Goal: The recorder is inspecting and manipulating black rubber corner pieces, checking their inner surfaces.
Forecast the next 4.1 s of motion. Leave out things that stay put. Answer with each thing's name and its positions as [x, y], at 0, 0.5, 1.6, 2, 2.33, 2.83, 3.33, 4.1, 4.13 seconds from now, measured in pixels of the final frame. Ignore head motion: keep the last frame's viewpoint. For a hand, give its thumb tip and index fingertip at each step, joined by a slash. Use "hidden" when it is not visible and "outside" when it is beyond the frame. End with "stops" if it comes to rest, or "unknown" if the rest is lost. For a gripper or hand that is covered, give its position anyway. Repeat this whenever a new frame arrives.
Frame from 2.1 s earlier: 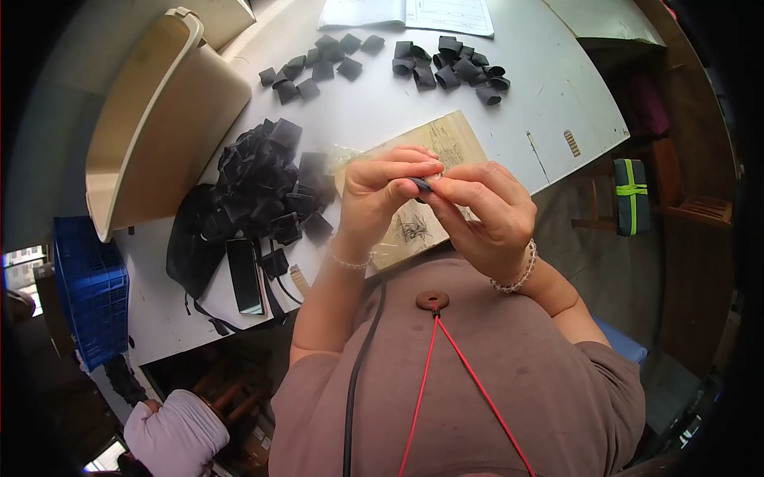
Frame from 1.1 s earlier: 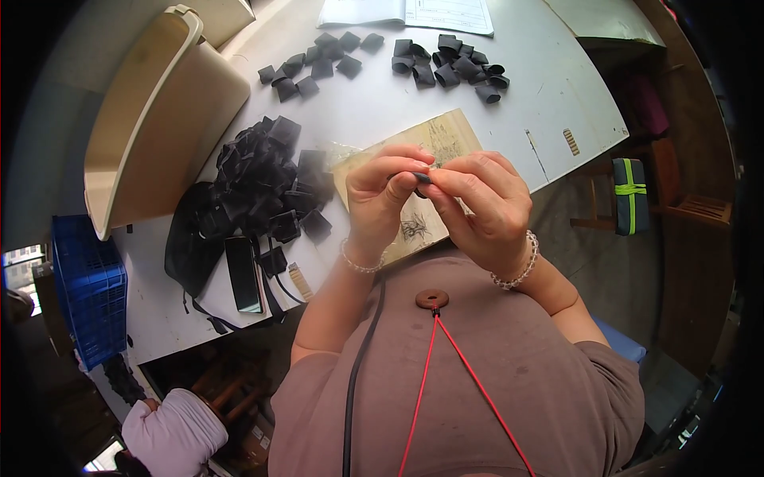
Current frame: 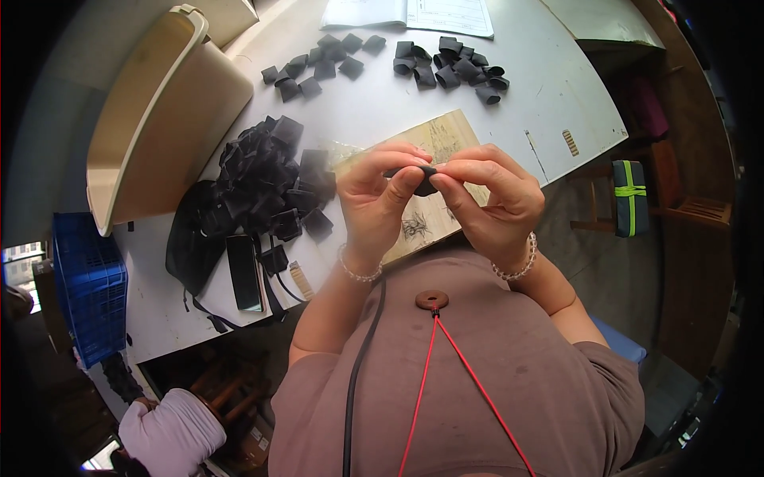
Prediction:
black rubber corner piece: [425, 179] [426, 178] [423, 173] [429, 178] [420, 175] [422, 176] [446, 183] stops
left hand: [421, 176]/[422, 165] [409, 178]/[421, 164] [400, 168]/[413, 155] [430, 179]/[427, 163] [413, 172]/[417, 161] [410, 175]/[416, 160] [447, 189]/[446, 166] [437, 186]/[440, 167] [435, 185]/[439, 166]
right hand: [434, 183]/[444, 166] [433, 185]/[438, 173] [429, 183]/[440, 168] [440, 190]/[445, 175] [429, 183]/[437, 169] [428, 181]/[439, 164] [454, 188]/[467, 179] [457, 183]/[470, 167] [456, 183]/[469, 168]

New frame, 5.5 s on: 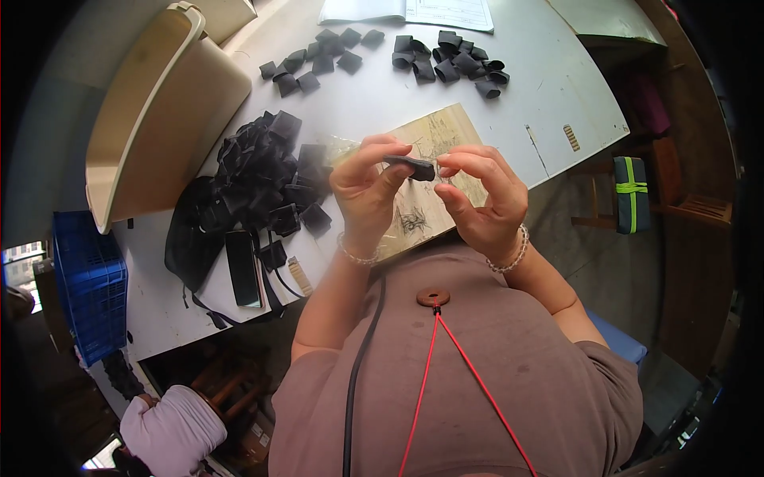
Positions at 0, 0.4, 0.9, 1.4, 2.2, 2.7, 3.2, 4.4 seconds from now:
black rubber corner piece: [417, 167] [424, 135] hidden hidden hidden hidden hidden hidden
black rubber corner piece: hidden hidden hidden [301, 127] [402, 214] [429, 199] [416, 205] [423, 215]
left hand: [408, 170]/[404, 150] [412, 151]/[400, 131] [311, 158]/[299, 148] [291, 136]/[289, 125] [386, 224]/[384, 181] [427, 216]/[410, 182] [408, 206]/[383, 166] [410, 219]/[401, 202]
right hand: [431, 180]/[441, 169] [438, 132]/[444, 116] [471, 57]/[459, 64] [497, 118]/[485, 106] [418, 216]/[418, 211] [431, 203]/[440, 194] [426, 229]/[431, 212] [438, 219]/[437, 212]

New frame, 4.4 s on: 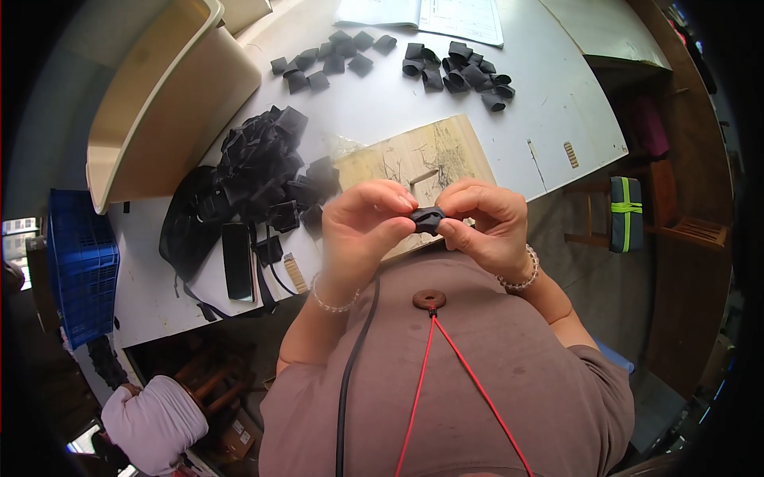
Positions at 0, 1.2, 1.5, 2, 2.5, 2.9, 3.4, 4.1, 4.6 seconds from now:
black rubber corner piece: [426, 219] [450, 177] [458, 180] [451, 191] [435, 184] [445, 179] [450, 183] [432, 181] [432, 175]
left hand: [414, 222]/[407, 204] [425, 165]/[435, 163] [431, 164]/[436, 170] [429, 182]/[435, 188] [403, 170]/[419, 185] [416, 168]/[423, 181] [443, 188]/[452, 159] [416, 179]/[429, 167] [415, 165]/[443, 163]
right hand: [440, 224]/[440, 217] [478, 173]/[461, 173] [481, 176]/[467, 176] [474, 195]/[455, 192] [457, 184]/[445, 185] [464, 174]/[453, 180] [463, 175]/[446, 176] [451, 181]/[436, 184] [452, 172]/[447, 187]

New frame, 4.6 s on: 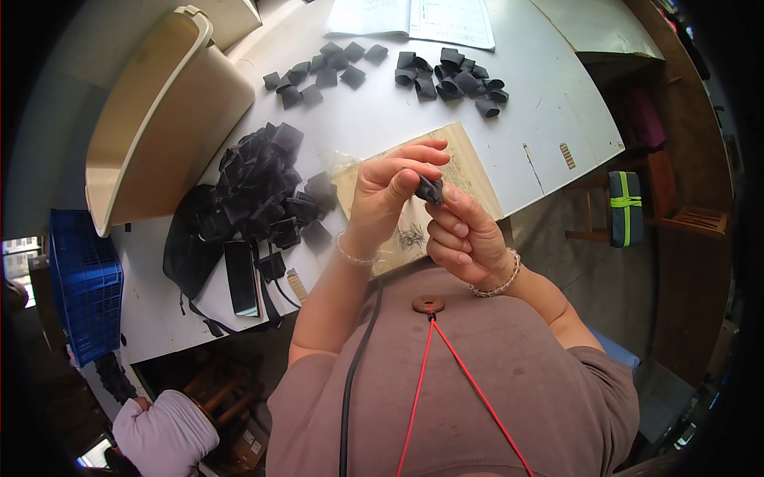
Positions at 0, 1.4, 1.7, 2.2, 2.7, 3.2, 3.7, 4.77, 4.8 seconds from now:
left hand: [411, 182]/[439, 177] [418, 197]/[417, 185] [406, 201]/[401, 173] [421, 206]/[419, 184] [415, 199]/[426, 184] [419, 207]/[431, 186] [429, 206]/[432, 187] [424, 203]/[421, 181] [424, 203]/[422, 183]
right hand: [448, 186]/[444, 200] [442, 198]/[444, 187] [439, 202]/[433, 194] [435, 207]/[443, 174] [432, 202]/[439, 191] [437, 208]/[447, 203] [438, 208]/[446, 201] [433, 197]/[442, 184] [434, 198]/[442, 185]

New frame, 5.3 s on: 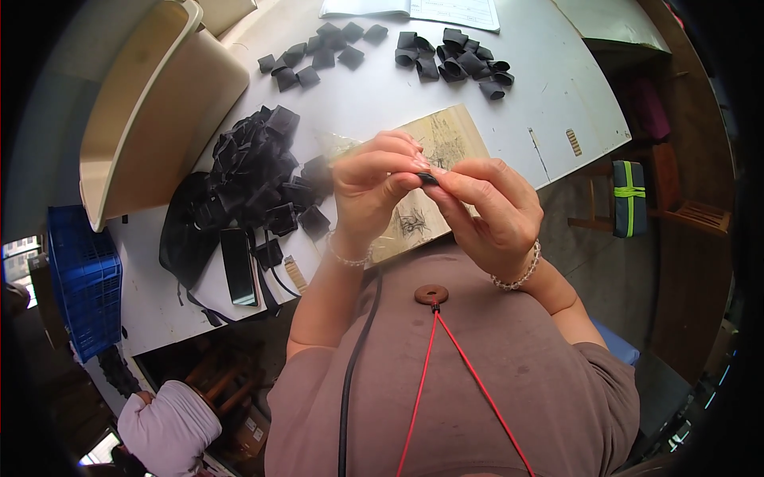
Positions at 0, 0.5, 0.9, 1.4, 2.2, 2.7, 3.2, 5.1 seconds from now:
black rubber corner piece: [426, 180] [434, 183] [426, 178] [428, 179] [454, 188] [449, 193] [443, 187] [419, 164]
left hand: [418, 186]/[420, 168] [434, 184]/[431, 169] [421, 178]/[421, 164] [428, 181]/[425, 162] [449, 191]/[449, 175] [445, 195]/[450, 177] [439, 189]/[442, 166] [383, 157]/[399, 143]
right hand: [435, 188]/[445, 178] [443, 190]/[453, 181] [437, 182]/[447, 177] [441, 184]/[447, 168] [467, 196]/[476, 185] [455, 205]/[465, 193] [455, 199]/[465, 186] [425, 178]/[428, 160]

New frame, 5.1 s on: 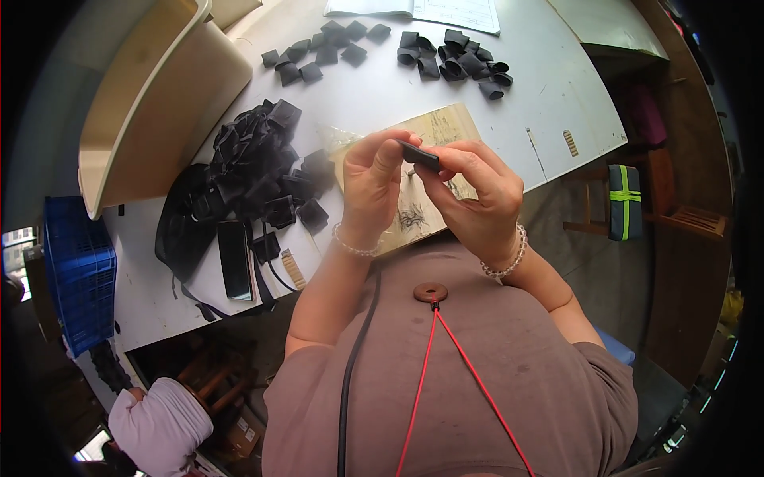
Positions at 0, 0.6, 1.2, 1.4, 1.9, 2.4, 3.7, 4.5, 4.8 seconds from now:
black rubber corner piece: [420, 156] [429, 167] [459, 180] [457, 179] [446, 169] [434, 167] [447, 53] [437, 55] [437, 55]
black rubber corner piece: hidden hidden hidden hidden hidden hidden hidden [365, 163] [413, 187]
left hand: [384, 148]/[402, 136] [417, 168]/[419, 147] [458, 186]/[460, 168] [453, 182]/[456, 167] [430, 173]/[441, 152] [406, 157]/[422, 144] [314, 165]/[306, 147] [345, 169]/[341, 156] [386, 208]/[389, 198]
right hand: [426, 171]/[430, 151] [444, 173]/[450, 158] [467, 192]/[475, 180] [463, 194]/[471, 181] [460, 182]/[467, 168] [451, 180]/[458, 166] [461, 50]/[455, 56] [443, 199]/[434, 187] [435, 205]/[445, 198]

